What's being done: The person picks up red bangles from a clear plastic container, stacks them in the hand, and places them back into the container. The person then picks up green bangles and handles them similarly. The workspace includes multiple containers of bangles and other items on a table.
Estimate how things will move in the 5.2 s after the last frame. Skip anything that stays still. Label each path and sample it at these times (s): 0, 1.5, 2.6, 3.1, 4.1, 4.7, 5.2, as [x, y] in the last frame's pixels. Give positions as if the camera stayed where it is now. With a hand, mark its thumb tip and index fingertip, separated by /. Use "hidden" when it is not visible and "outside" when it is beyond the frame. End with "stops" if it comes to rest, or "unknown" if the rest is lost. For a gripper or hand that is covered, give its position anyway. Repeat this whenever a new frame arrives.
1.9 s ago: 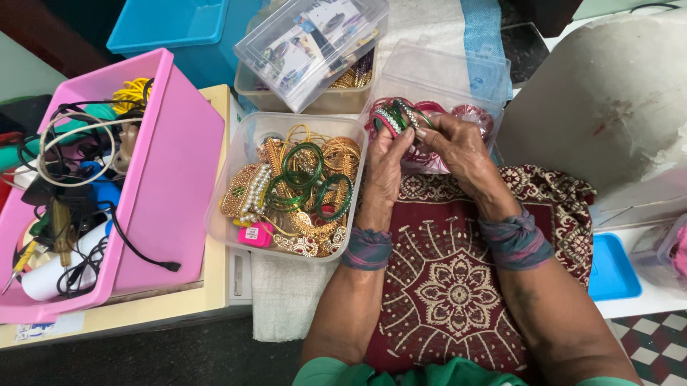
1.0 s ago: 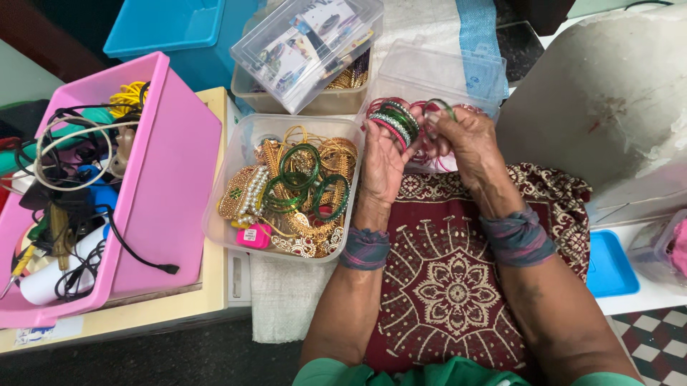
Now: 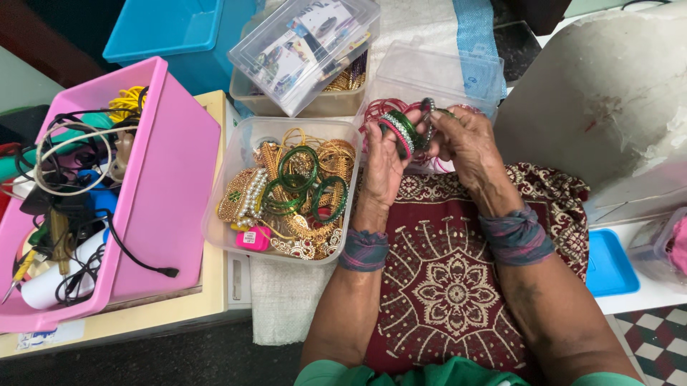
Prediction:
green glass bangles: [403, 127] [403, 126] [453, 129] [460, 130] [446, 129] [456, 126] [446, 127]
pink bangle: [392, 137] [392, 137] [393, 140] [375, 133] [378, 128] [400, 137] [408, 129]
teal rhinestone bangle: [396, 132] [397, 132] [398, 137] [377, 126] [382, 124] [415, 134] [419, 129]
teal rhinestone bangle: [426, 123] [417, 158] [417, 167] [406, 159] [422, 136] [425, 132] [423, 141]
left hand: [366, 127]/[415, 114] [365, 126]/[413, 109] [369, 123]/[421, 120] [341, 130]/[382, 99] [399, 130]/[411, 125] [394, 128]/[408, 122] [417, 146]/[427, 143]
right hand: [435, 115]/[431, 124] [450, 105]/[448, 106] [462, 107]/[458, 108] [457, 116]/[465, 99] [426, 140]/[434, 120] [438, 132]/[448, 110] [429, 139]/[434, 113]

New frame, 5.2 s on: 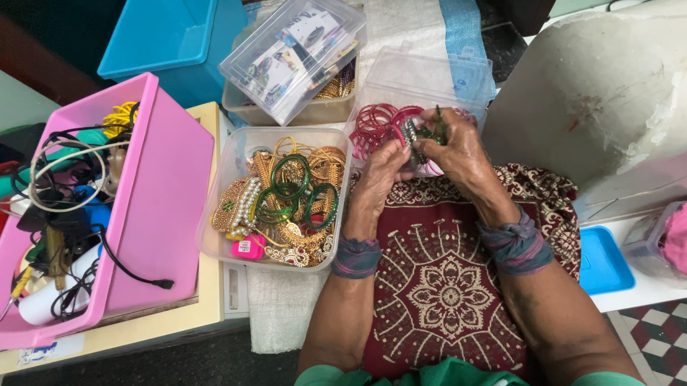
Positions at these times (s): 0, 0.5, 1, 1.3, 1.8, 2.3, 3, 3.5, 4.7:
green glass bangles: [434, 131] [427, 135] [427, 135] [415, 144] [392, 151] [402, 152] [429, 123] [410, 129] [435, 147]
pink bangle: [398, 134] [391, 134] [364, 138] [377, 133] [357, 126] [369, 136] [367, 133] [379, 135] [365, 126]
teal rhinestone bangle: [409, 133] [397, 136] [371, 136] [381, 131] [361, 124] [374, 135] [372, 130] [383, 133] [370, 125]
teal rhinestone bangle: [413, 145] [404, 150] [380, 135] [393, 131] [377, 124] [387, 130] [378, 128] hidden hidden
left hand: [407, 151]/[417, 147] [397, 140]/[406, 139] [399, 146]/[393, 137] [409, 152]/[402, 128] [386, 139]/[378, 123] [406, 147]/[389, 127] [394, 139]/[393, 120] [406, 146]/[411, 140] [394, 141]/[392, 115]
right hand: [418, 143]/[422, 117] [411, 147]/[416, 124] [436, 137]/[422, 120] [433, 151]/[404, 127] [405, 168]/[390, 160] [417, 173]/[405, 179] [439, 147]/[426, 149] [410, 169]/[406, 154] [443, 163]/[443, 167]

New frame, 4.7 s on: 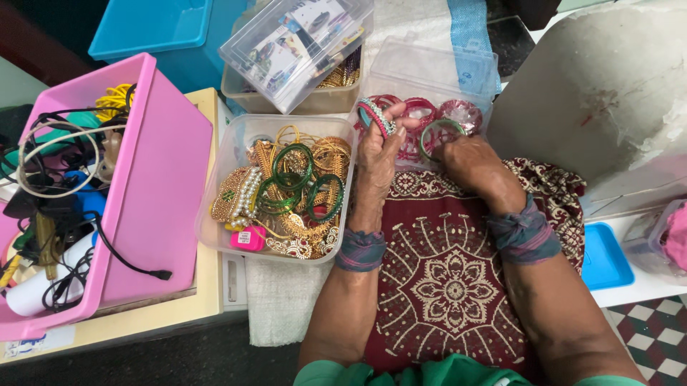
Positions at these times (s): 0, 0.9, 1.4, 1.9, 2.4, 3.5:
pink bangle: [372, 116] [407, 131] [411, 128] [404, 144] [391, 150] [370, 154]
teal rhinestone bangle: [377, 115] [414, 130] [426, 125] [432, 140] [421, 126] [436, 119]
teal rhinestone bangle: hidden [420, 129] [434, 127] [439, 141] [434, 129] [440, 115]
left hand: [402, 131]/[400, 105] [429, 157]/[437, 140] [423, 141]/[431, 119] [441, 160]/[448, 156] [436, 154]/[434, 149] [394, 125]/[419, 127]
right hand: [449, 156]/[448, 160] [437, 153]/[419, 113] [441, 125]/[432, 111] [449, 132]/[425, 108] [449, 117]/[431, 129] [441, 149]/[438, 145]

